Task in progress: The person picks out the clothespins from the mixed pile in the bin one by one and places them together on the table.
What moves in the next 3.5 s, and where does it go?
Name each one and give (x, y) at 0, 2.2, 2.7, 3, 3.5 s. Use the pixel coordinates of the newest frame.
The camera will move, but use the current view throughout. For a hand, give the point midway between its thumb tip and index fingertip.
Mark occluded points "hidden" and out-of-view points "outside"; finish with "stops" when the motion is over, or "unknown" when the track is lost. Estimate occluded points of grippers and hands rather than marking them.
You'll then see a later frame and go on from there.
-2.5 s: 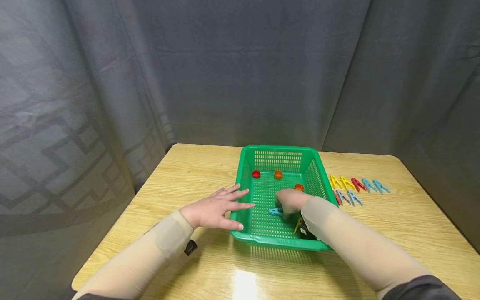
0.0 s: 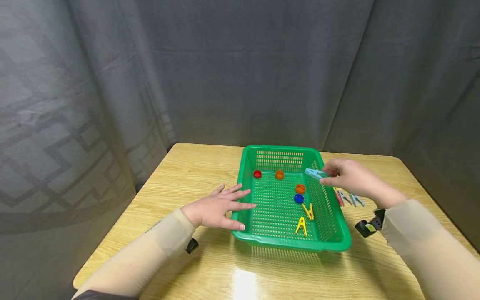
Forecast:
light blue clothespin: (316, 174) hidden (366, 199) stops

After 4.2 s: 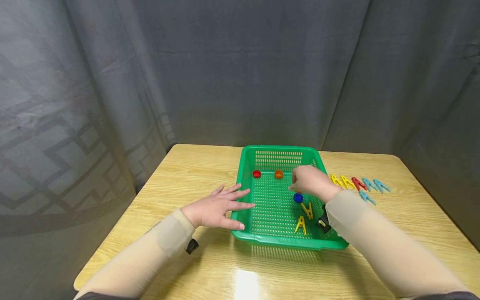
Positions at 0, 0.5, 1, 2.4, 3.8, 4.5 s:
yellow clothespin: (307, 212) (307, 212) (304, 212) (279, 206) (271, 194) (270, 179)
right hand: (297, 191) (306, 199) (305, 204) (284, 205) (279, 197) (278, 183)

